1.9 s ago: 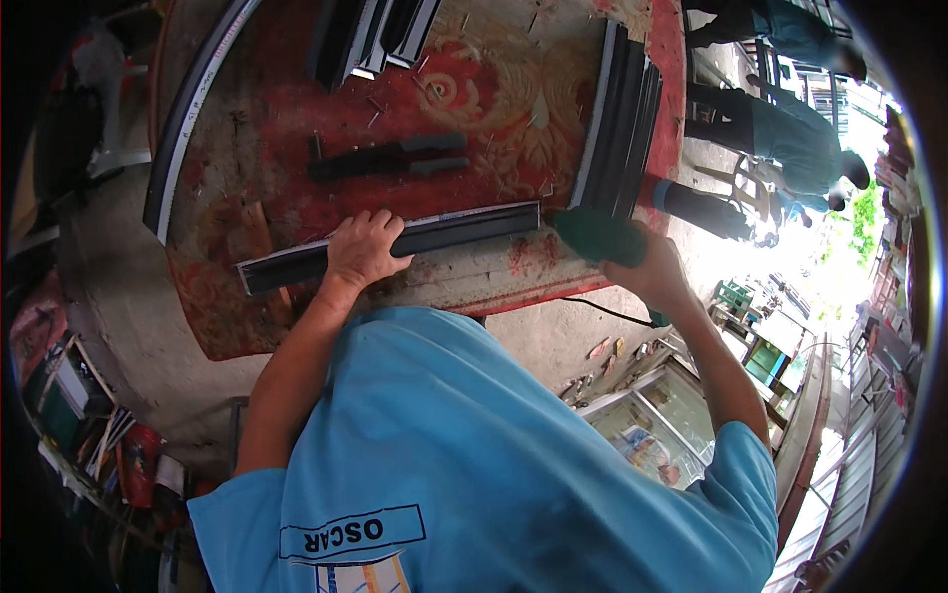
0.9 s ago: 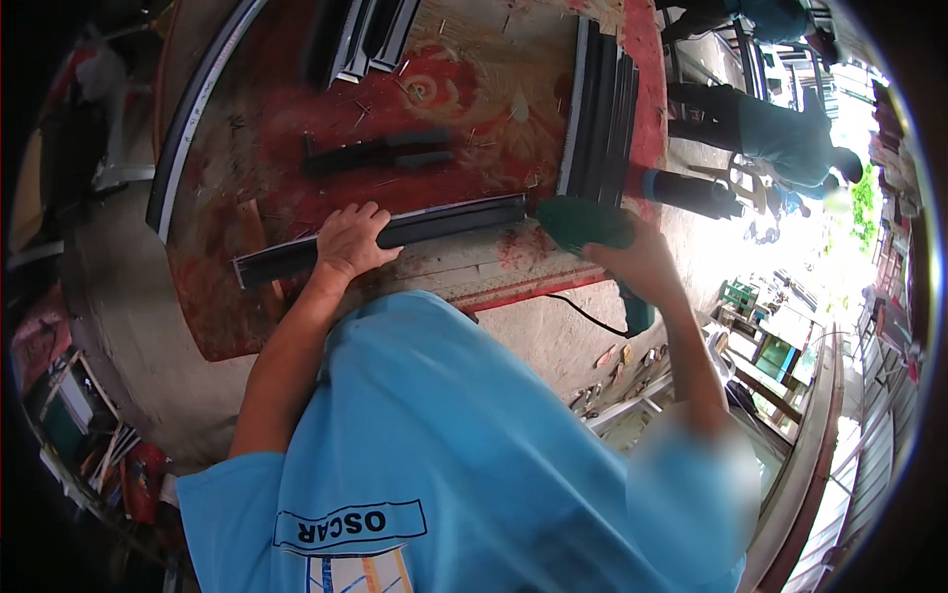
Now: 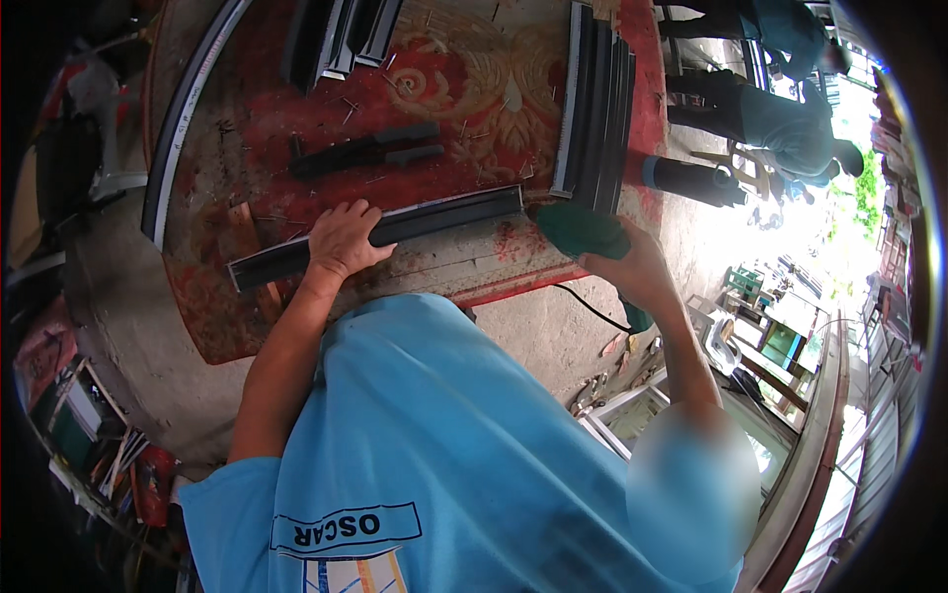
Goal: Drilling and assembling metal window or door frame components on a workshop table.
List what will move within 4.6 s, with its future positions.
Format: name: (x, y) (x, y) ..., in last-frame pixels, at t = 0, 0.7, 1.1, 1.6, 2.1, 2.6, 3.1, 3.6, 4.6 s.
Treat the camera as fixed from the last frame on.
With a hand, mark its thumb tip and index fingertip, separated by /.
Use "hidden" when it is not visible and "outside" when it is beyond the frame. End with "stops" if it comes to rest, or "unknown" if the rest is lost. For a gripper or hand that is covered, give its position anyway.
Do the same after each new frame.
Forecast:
green corded electric drill: (584, 231) (585, 231) (583, 232) (589, 234) (569, 240) (573, 229) (619, 304) (562, 303) (573, 277)
dark aluminium frame profile: (376, 231) (377, 232) (376, 232) (377, 231) (378, 228) (377, 222) (396, 177) (344, 214) (347, 208)
left hand: (388, 246)/(375, 220) (387, 246)/(375, 219) (387, 244)/(374, 219) (389, 246)/(372, 221) (386, 243)/(369, 218) (385, 239)/(367, 212) (408, 209)/(372, 162) (360, 207)/(364, 201) (339, 200)/(385, 228)
right hand: (584, 262)/(598, 225) (586, 260)/(598, 223) (584, 261)/(595, 223) (592, 260)/(602, 230) (574, 271)/(586, 229) (576, 250)/(591, 216) (618, 327)/(628, 297) (566, 326)/(576, 300) (574, 305)/(584, 278)

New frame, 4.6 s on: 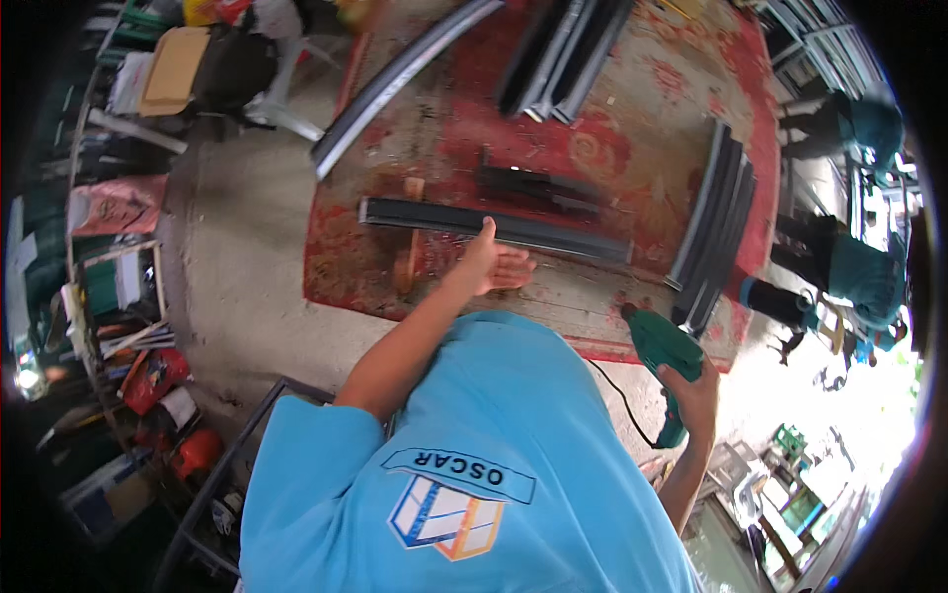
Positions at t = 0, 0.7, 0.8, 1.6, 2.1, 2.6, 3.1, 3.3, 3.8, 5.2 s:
green corded electric drill: (665, 345) (684, 284) (684, 281) (680, 276) (680, 275) (676, 276) (676, 267) (673, 266) (675, 254) hidden
left hand: (492, 218)/(518, 258) (525, 254)/(529, 225) stops
right hand: (660, 367)/(672, 350) (684, 306)/(696, 286) (683, 302)/(695, 282) (679, 299)/(692, 279) (680, 298)/(692, 278) (673, 301)/(689, 276) (679, 293)/(690, 262) (679, 295)/(688, 261) (683, 280)/(690, 244) unknown

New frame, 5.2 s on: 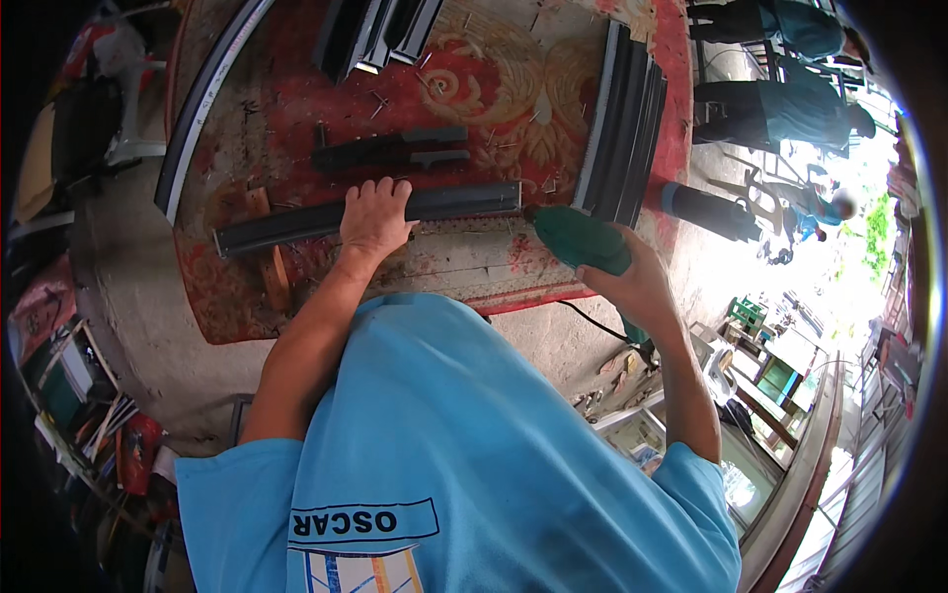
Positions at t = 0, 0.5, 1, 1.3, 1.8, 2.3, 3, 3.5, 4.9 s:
green corded electric drill: hidden (578, 240) (570, 242) (565, 232) (573, 214) (576, 238) (555, 252) (523, 243) (527, 254)
dark aluminium frame profile: (369, 212) (367, 213) (367, 210) (367, 208) (364, 209) (370, 203) (366, 203) (362, 196) (225, 96)
dark aluminium frame profile: (338, 33) (338, 33) (338, 33) (338, 33) (338, 33) (338, 33) (338, 33) (338, 33) outside
left hand: (411, 222)/(403, 189) (410, 222)/(402, 189) (411, 221)/(403, 188) (412, 217)/(403, 184) (412, 218)/(403, 183) (409, 213)/(401, 181) (412, 212)/(400, 186) (407, 209)/(399, 173) (351, 36)/(335, 25)

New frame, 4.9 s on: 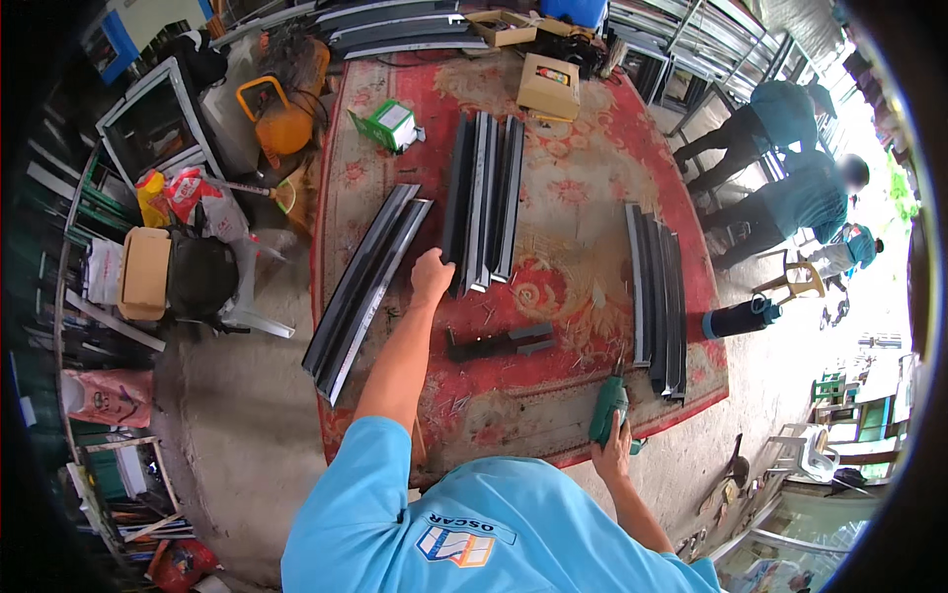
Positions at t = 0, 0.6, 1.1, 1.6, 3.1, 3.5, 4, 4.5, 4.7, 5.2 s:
green corded electric drill: (609, 409) (603, 406) (604, 402) (605, 404) (658, 407) (656, 375) (649, 362) (647, 363) (647, 365) (641, 353)
dark aluminium frame profile: (458, 205) (460, 263) (465, 307) (514, 357) (498, 403) (500, 400) (495, 399) stops
left hand: (451, 259)/(436, 249) (446, 335)/(443, 306) (440, 359)/(432, 288) (496, 409)/(483, 376) (497, 415)/(495, 380) (519, 409)/(512, 388) stops
right hand: (597, 444)/(620, 409) (589, 443)/(612, 406) (593, 438)/(615, 402) (594, 438)/(617, 402) (658, 423)/(664, 414) (659, 388)/(668, 378) (652, 374)/(660, 361) (650, 377)/(659, 360) (652, 379)/(661, 364) (648, 370)/(655, 346)

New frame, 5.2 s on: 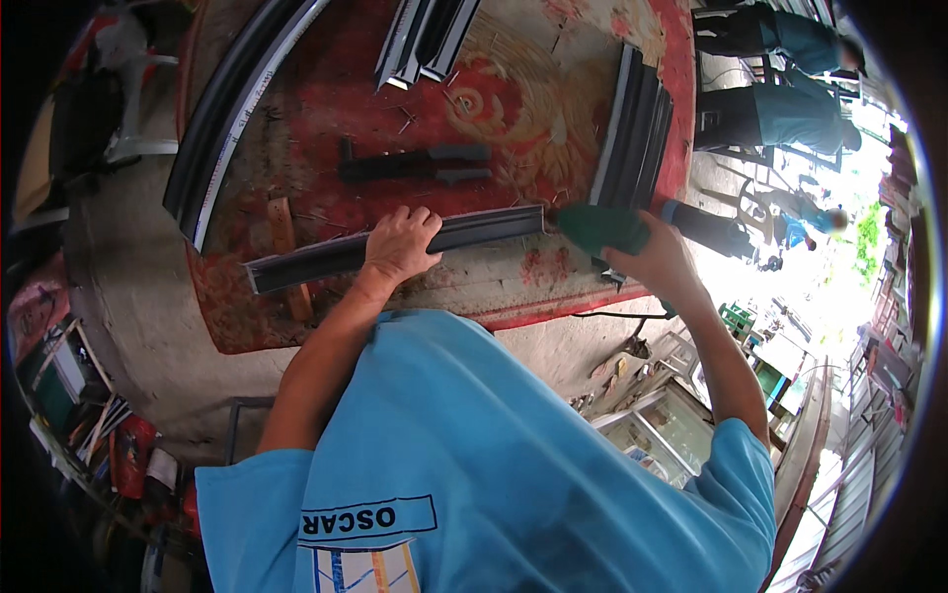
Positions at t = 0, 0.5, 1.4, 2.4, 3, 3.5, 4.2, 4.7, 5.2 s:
green corded electric drill: (603, 230) (613, 224) (603, 260) (592, 268) (599, 243) (613, 305) (567, 335) (575, 338) (596, 308)
dark aluminium frame profile: (396, 243) (396, 243) (395, 241) (396, 242) (397, 239) (396, 230) (376, 228) (376, 214) (382, 211)
left hand: (436, 253)/(432, 226) (437, 251)/(433, 223) (432, 248)/(429, 222) (431, 252)/(427, 223) (433, 246)/(427, 221) (433, 238)/(419, 206) (345, 215)/(349, 207) (331, 212)/(358, 208) (390, 224)/(389, 239)
right hand: (608, 257)/(621, 227) (616, 236)/(623, 224) (605, 285)/(616, 261) (595, 298)/(611, 258) (603, 260)/(615, 233) (614, 333)/(625, 306) (566, 351)/(575, 338) (577, 357)/(584, 342) (598, 332)/(610, 309)

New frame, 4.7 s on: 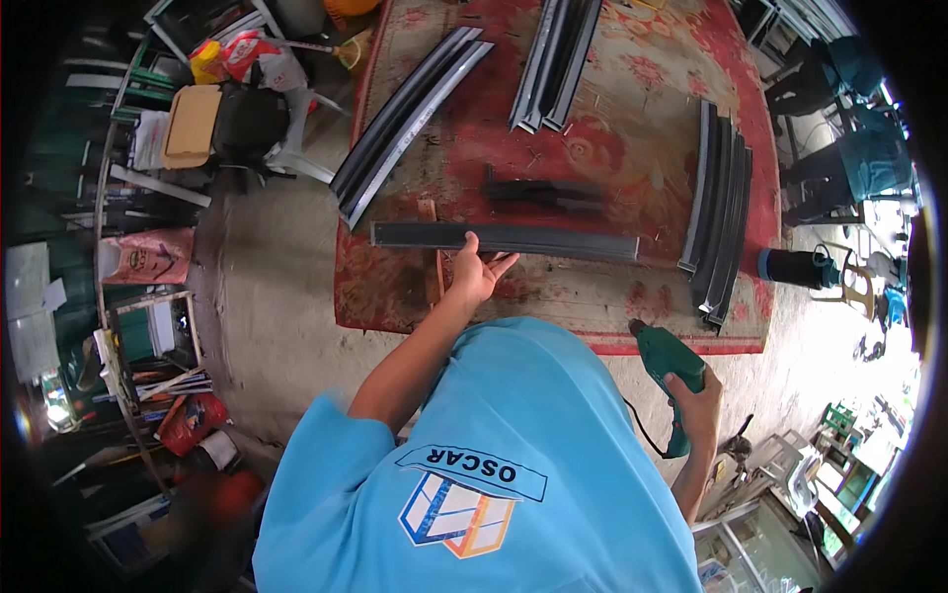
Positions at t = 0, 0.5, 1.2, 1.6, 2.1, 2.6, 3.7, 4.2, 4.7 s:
green corded electric drill: (670, 359) (688, 322) (684, 248) (681, 247) (682, 246) (682, 246) (691, 243) (677, 223) (671, 234)
left hand: (467, 230)/(489, 233) (514, 241)/(513, 259) (536, 250)/(532, 228) stops
right hand: (670, 375)/(678, 366) (689, 342)/(702, 327) (685, 263)/(700, 246) (681, 262)/(696, 247) (683, 261)/(697, 246) (684, 262)/(696, 248) (697, 253)/(707, 245) (685, 240)/(695, 214) (684, 260)/(684, 217)

